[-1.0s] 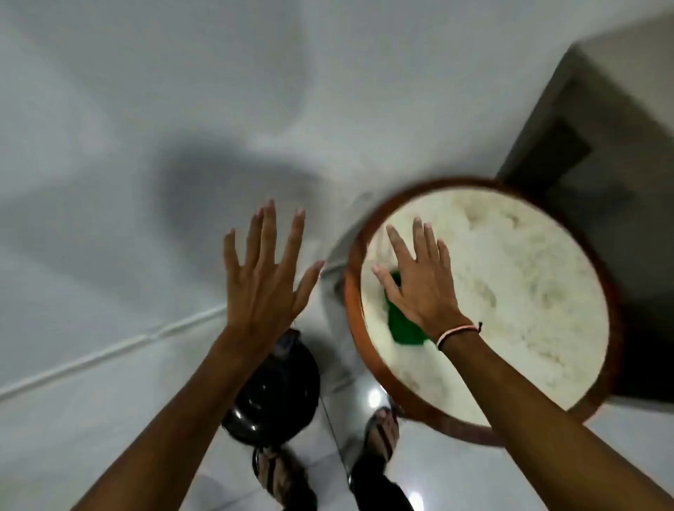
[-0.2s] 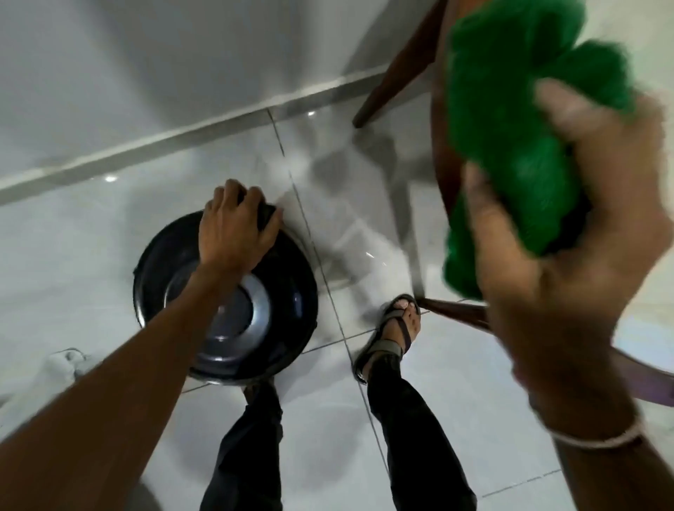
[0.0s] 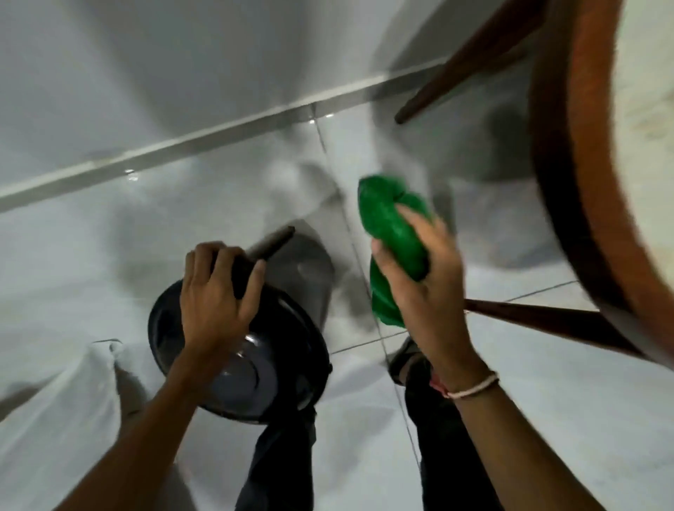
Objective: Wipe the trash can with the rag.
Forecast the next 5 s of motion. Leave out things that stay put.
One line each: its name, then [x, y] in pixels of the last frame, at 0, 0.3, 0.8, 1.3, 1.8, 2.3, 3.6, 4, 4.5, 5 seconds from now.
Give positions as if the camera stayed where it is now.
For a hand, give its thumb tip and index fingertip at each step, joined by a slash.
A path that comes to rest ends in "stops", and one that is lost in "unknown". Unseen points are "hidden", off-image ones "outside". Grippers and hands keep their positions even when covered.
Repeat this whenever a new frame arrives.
green rag: [392, 240] [243, 298] [306, 238] [313, 243] [313, 273] [320, 274] [265, 335] [263, 294] [284, 287] [332, 283]
black pedal trash can: [253, 332] [217, 336] [238, 296] [235, 303] [230, 304] [239, 308] [257, 342] [262, 359] [264, 367] [279, 367]
left hand: [255, 263]/[239, 263] [197, 283]/[190, 282] [182, 256]/[184, 257] [171, 265]/[174, 271] [112, 273]/[128, 277] [132, 274]/[148, 280] [218, 347]/[179, 320] [236, 363]/[204, 336] [247, 378]/[220, 340] [287, 384]/[271, 342]
right hand: [374, 247]/[387, 210] [237, 305]/[241, 282] [304, 229]/[312, 226] [310, 241]/[319, 234] [316, 263]/[316, 266] [325, 260]/[325, 259] [268, 363]/[251, 342] [263, 296]/[262, 297] [276, 287]/[281, 280] [322, 274]/[329, 269]

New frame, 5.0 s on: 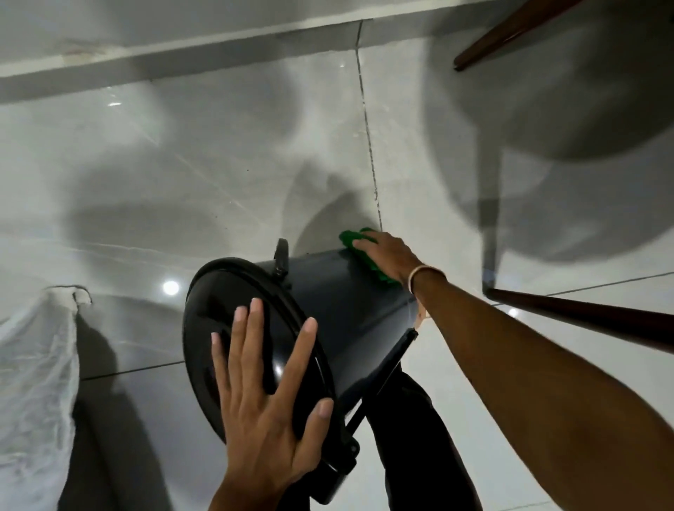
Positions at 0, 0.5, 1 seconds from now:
green rag: [365, 251] [397, 299] outside
black pedal trash can: [300, 348] [307, 337] [332, 262]
left hand: [324, 375]/[299, 315] [354, 348]/[332, 323] [354, 114]/[319, 126]
right hand: [353, 240]/[357, 235] [387, 301]/[393, 281] outside

